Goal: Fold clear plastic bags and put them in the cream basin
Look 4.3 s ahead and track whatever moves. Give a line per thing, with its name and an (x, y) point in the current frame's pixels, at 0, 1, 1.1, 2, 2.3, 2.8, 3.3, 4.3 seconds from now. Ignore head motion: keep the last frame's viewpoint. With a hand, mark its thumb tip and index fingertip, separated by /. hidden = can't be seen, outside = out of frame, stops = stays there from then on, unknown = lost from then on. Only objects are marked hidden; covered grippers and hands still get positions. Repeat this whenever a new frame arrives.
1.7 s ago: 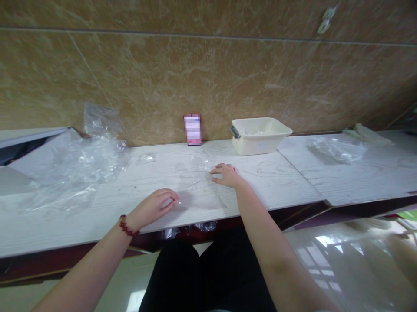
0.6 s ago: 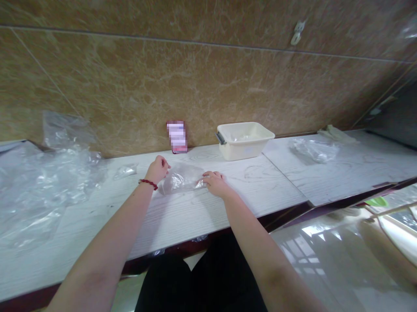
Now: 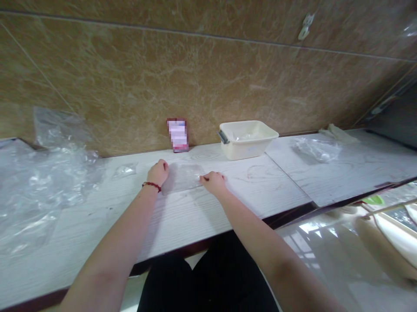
left hand: (167, 165)/(167, 166) (191, 181)/(193, 173) (191, 181)/(193, 173) (159, 174)/(160, 181) (166, 172)/(165, 170) (167, 175)/(169, 171) (184, 177)/(187, 169) (189, 187)/(183, 174)
right hand: (201, 177)/(202, 182) (199, 178)/(205, 185) (199, 181)/(205, 186) (200, 180)/(203, 183) (200, 181)/(204, 184) (201, 181)/(205, 184) (200, 182)/(202, 175) (203, 187)/(203, 183)

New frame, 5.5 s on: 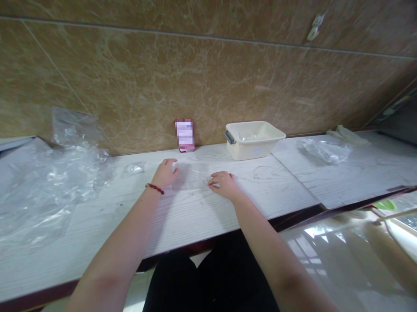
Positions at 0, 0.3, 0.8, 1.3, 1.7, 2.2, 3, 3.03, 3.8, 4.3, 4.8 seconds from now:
clear plastic bag: (192, 177) (195, 175) (193, 174) (198, 166) (186, 176) (191, 176) (192, 174) (192, 174) (188, 166) (191, 164) (193, 168)
left hand: (180, 168)/(179, 162) (203, 192)/(206, 182) (202, 191)/(204, 179) (185, 166)/(192, 163) (176, 170)/(180, 169) (183, 173)/(185, 170) (177, 167)/(180, 168) (179, 168)/(181, 168) (181, 169)/(180, 163) (183, 170)/(182, 163) (187, 174)/(185, 165)
right hand: (210, 186)/(209, 185) (210, 186)/(209, 186) (211, 185)/(209, 185) (223, 160)/(218, 157) (197, 172)/(193, 173) (198, 169)/(196, 168) (204, 167)/(204, 166) (204, 166)/(204, 166) (198, 167)/(200, 166) (200, 167)/(202, 167) (202, 166)/(203, 165)

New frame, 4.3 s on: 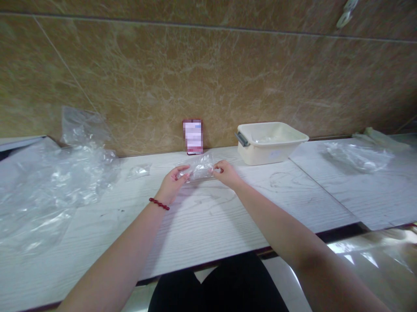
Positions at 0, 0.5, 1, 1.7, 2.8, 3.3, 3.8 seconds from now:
clear plastic bag: (199, 167) (201, 172) (201, 172) (204, 175) (206, 192) (199, 177) (201, 176)
left hand: (190, 174)/(189, 167) (194, 179)/(193, 169) (195, 181)/(193, 168) (202, 184)/(195, 163) (205, 196)/(205, 172) (201, 188)/(202, 170) (202, 191)/(206, 171)
right hand: (209, 172)/(211, 171) (211, 170)/(212, 169) (217, 161)/(216, 158) (218, 160)/(215, 164) (208, 171)/(208, 176) (213, 162)/(208, 170) (208, 171)/(209, 173)

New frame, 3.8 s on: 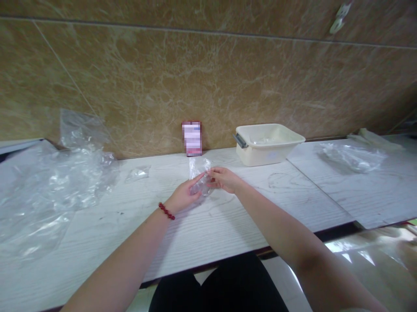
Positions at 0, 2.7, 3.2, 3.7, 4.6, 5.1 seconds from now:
clear plastic bag: hidden hidden hidden hidden (77, 186) (96, 175)
left hand: (202, 193)/(206, 173) (200, 187)/(200, 172) (199, 184)/(201, 173) (184, 176)/(187, 177) (79, 193)/(78, 196) (89, 169)/(92, 172)
right hand: (207, 172)/(208, 174) (281, 121)/(284, 125) (201, 167)/(201, 171) (194, 177)/(192, 180) stops

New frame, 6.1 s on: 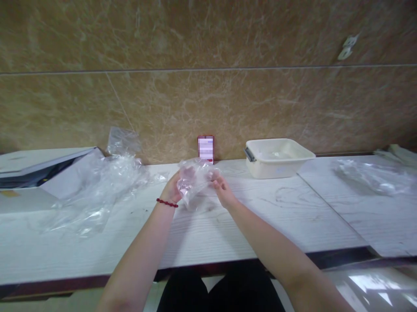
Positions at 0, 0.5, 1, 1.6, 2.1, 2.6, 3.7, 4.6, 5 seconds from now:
clear plastic bag: (196, 183) (201, 182) (208, 181) (207, 184) (202, 187) (201, 170) (196, 162) (197, 166) (180, 158)
left hand: (187, 171)/(189, 170) (185, 175)/(185, 171) (187, 177)/(186, 171) (200, 182)/(202, 172) (199, 180)/(195, 173) (186, 161)/(184, 160) (184, 146)/(181, 146) (180, 153)/(176, 152) (163, 143)/(161, 139)
right hand: (212, 181)/(209, 173) (222, 170)/(221, 174) (234, 166)/(232, 169) (209, 186)/(204, 175) (211, 180)/(204, 181) (215, 156)/(210, 158) (204, 150)/(205, 152) (210, 161)/(210, 161) (201, 145)/(199, 145)

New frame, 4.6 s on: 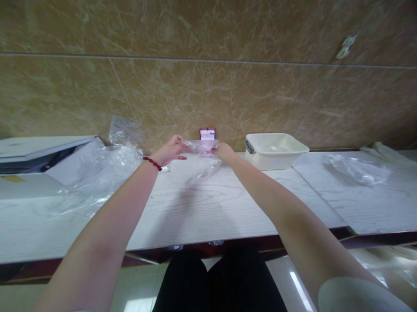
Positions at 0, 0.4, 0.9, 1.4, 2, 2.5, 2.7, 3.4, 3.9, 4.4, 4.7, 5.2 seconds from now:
clear plastic bag: (201, 156) (185, 147) (188, 169) (194, 178) (198, 180) (203, 180) (204, 180) (208, 182) stops
left hand: (186, 142)/(182, 142) (169, 132)/(168, 128) (175, 171)/(176, 171) (180, 186)/(178, 188) (185, 180)/(184, 180) (201, 189)/(201, 177) (200, 185)/(200, 175) (208, 189)/(209, 180) (212, 181)/(211, 171) (209, 176)/(210, 176) (206, 180)/(206, 179) (202, 182)/(203, 178)
right hand: (213, 152)/(212, 152) (205, 136)/(203, 136) (201, 166)/(197, 166) (207, 190)/(204, 183) (206, 199)/(203, 201) (208, 211)/(203, 210) (206, 204)/(202, 205) (221, 175)/(221, 175) (219, 180)/(217, 169) (214, 182)/(210, 172) (210, 182)/(208, 174) (213, 183)/(211, 180)

